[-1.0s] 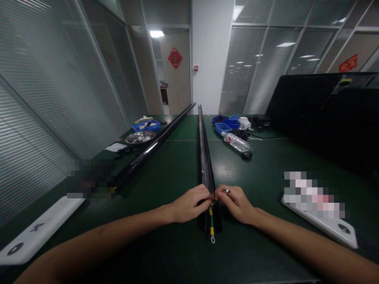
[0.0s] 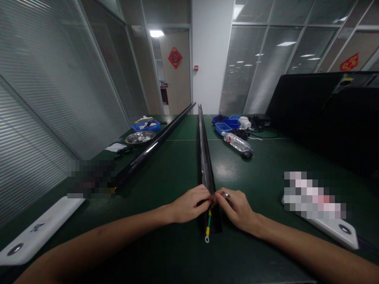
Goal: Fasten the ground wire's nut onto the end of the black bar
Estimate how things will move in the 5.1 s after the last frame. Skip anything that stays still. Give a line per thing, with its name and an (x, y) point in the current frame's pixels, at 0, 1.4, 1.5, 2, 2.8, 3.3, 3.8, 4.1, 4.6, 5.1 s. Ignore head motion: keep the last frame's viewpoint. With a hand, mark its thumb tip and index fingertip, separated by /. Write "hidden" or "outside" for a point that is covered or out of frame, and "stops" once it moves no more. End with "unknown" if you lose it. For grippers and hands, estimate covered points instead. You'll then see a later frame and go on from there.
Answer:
small metal socket wrench: (226, 196) (225, 193) (225, 193) (222, 190) stops
right hand: (218, 197)/(216, 204) (216, 195)/(216, 203) (216, 195)/(215, 203) (214, 198)/(212, 199) stops

